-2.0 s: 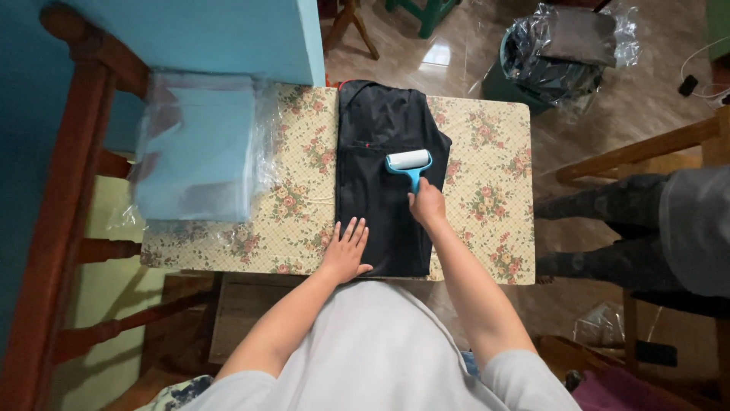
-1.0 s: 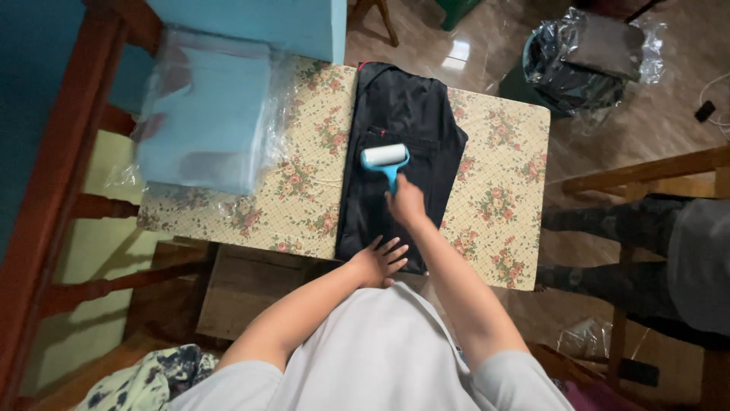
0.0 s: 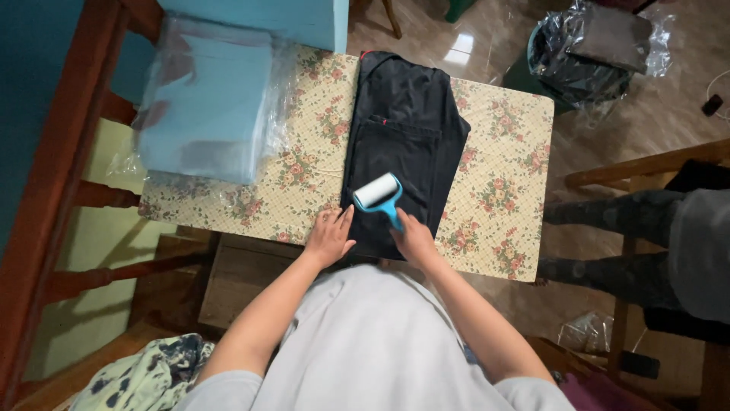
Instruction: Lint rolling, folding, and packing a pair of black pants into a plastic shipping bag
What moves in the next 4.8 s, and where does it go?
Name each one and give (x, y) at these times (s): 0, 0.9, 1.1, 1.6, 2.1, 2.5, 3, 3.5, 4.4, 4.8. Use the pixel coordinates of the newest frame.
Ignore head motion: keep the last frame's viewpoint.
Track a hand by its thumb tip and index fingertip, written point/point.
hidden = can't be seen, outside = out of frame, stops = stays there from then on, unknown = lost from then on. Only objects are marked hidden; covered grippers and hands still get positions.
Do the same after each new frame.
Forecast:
black pants with red piping: (403, 158) (403, 158) (403, 158) (399, 156) (398, 163) (401, 158) (401, 133) (400, 135) (399, 132) (401, 127)
blue lint roller: (381, 199) (484, 206) (488, 206) stops
left hand: (352, 242)/(352, 207) (354, 245)/(360, 225) (361, 244)/(359, 232) (354, 238)/(357, 237) (362, 251)/(360, 252) (392, 196)/(391, 187) (370, 127)/(385, 152) (373, 154)/(369, 152) (368, 150)/(358, 153) (366, 157)/(355, 156)
right hand: (392, 231)/(396, 208) (479, 239)/(490, 226) (467, 230)/(495, 214) (419, 261)/(411, 251) (421, 280)/(417, 275) (418, 271)/(422, 269) (444, 165)/(439, 161) (439, 139)/(440, 129) (438, 113)/(456, 94) (403, 171)/(421, 143)

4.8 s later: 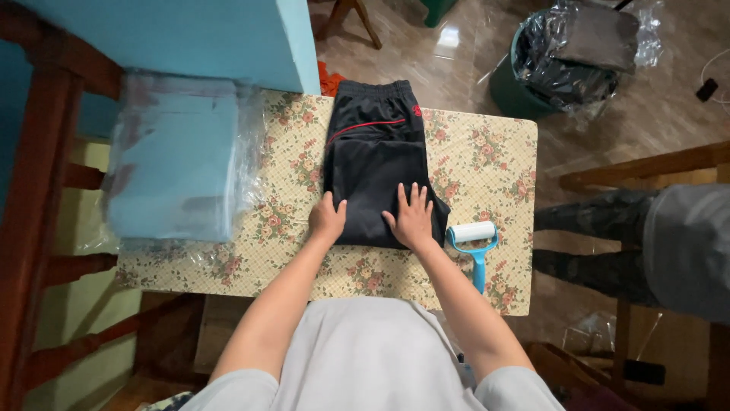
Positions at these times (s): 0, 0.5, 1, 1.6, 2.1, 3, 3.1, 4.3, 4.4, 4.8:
blue lint roller: (474, 244) (474, 244) (474, 244) (474, 244) (474, 244) (400, 165) (400, 166) (389, 210) (381, 235) (353, 191)
left hand: (344, 203)/(334, 201) (344, 214)/(330, 189) (365, 229)/(357, 206) (366, 222)/(356, 198) (373, 229)/(364, 201) (392, 275)/(405, 249) (390, 272)/(400, 251) (347, 249)/(341, 221) stops
right hand: (384, 214)/(400, 184) (384, 226)/(400, 199) (391, 230)/(409, 204) (408, 248)/(417, 225) (460, 248)/(493, 237) (402, 188)/(411, 171) (404, 192)/(413, 176) (395, 236)/(402, 220) (390, 263)/(395, 245) (360, 216)/(367, 199)

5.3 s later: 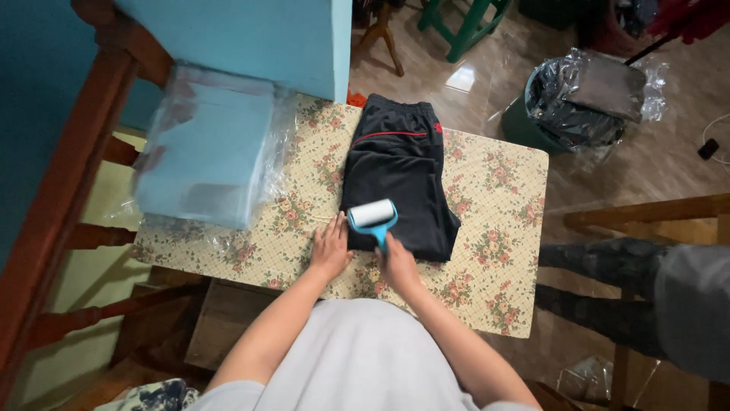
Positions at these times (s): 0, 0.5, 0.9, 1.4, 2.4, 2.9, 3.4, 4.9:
black pants with red piping: (397, 180) (397, 180) (390, 201) (380, 237) (387, 203) (384, 207) (388, 212) (395, 208)
blue lint roller: (374, 221) (485, 253) stops
left hand: (350, 254)/(345, 220) (355, 247)/(364, 227) (354, 274)/(360, 261) (377, 230)/(368, 233) (354, 205)/(340, 217) (352, 199)/(338, 214) (354, 191)/(340, 199) (367, 225)/(354, 197)
right hand: (376, 250)/(384, 234) (473, 276)/(486, 270) (418, 286)/(404, 257) (410, 290)/(401, 270) (422, 190)/(415, 170) (412, 204)/(439, 190) (400, 218)/(426, 194) (467, 284)/(485, 276)

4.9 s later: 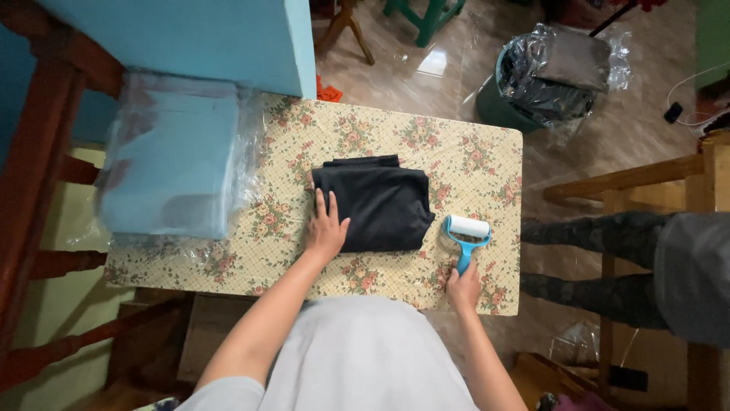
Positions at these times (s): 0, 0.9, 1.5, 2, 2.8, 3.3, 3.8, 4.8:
blue lint roller: (467, 237) (377, 198) (395, 210) (408, 212) (344, 179) (394, 240) (477, 228) (475, 231)
left hand: (348, 221)/(333, 194) (365, 233)/(344, 189) (364, 243)/(345, 191) (365, 240)/(344, 189) (344, 236)/(329, 211) (345, 234)/(326, 210) (346, 254)/(326, 207) (347, 210)/(308, 180)
right hand: (454, 269)/(470, 260) (384, 231)/(394, 213) (398, 244)/(405, 228) (411, 248)/(418, 231) (354, 211)/(360, 193) (408, 277)/(412, 265) (457, 254)/(485, 238) (379, 200)/(382, 188)

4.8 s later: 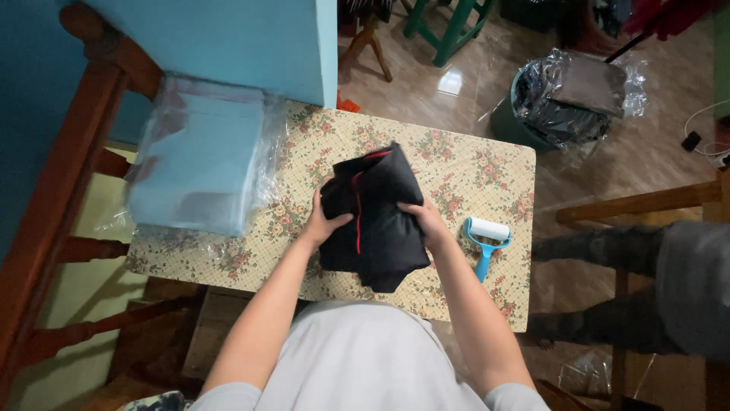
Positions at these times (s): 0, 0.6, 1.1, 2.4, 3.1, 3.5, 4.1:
black pants with red piping: (374, 217) (381, 229) stops
blue lint roller: (487, 242) (487, 242) (487, 242) (414, 194) (396, 227) (381, 199) (401, 257)
left hand: (361, 214)/(325, 185) (348, 215)/(332, 211) (347, 207)/(337, 207) (397, 297)/(411, 270) (375, 296)/(390, 270) (373, 295)/(388, 271) (359, 263)/(351, 235)
right hand: (393, 206)/(397, 195) (409, 219)/(423, 221) (433, 227)/(442, 221) (416, 221)/(426, 206) (402, 254)/(408, 238) (389, 228)/(395, 209) (407, 289)/(414, 271)

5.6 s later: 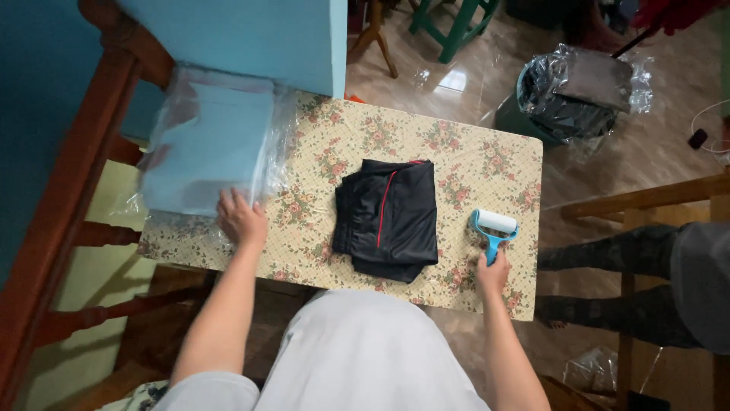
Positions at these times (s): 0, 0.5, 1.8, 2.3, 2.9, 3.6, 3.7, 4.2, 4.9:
clear plastic bag: (213, 146) (211, 148) (382, 241) (377, 221) (386, 219) (382, 207) (381, 207) (371, 231) (340, 178)
left hand: (256, 205)/(234, 190) (249, 208)/(242, 212) (351, 218)/(353, 237) (301, 182)/(309, 197) (406, 213)/(383, 219) (358, 206)/(349, 173) (375, 218)/(368, 163) (367, 224)/(355, 227) (310, 153)/(314, 161)
right hand: (480, 254)/(491, 250) (478, 255)/(491, 251) (421, 210)/(387, 197) (435, 202)/(439, 200) (400, 217)/(411, 225) (422, 212)/(413, 203) (415, 215)/(405, 210) (392, 228)/(386, 226) (429, 213)/(448, 188)

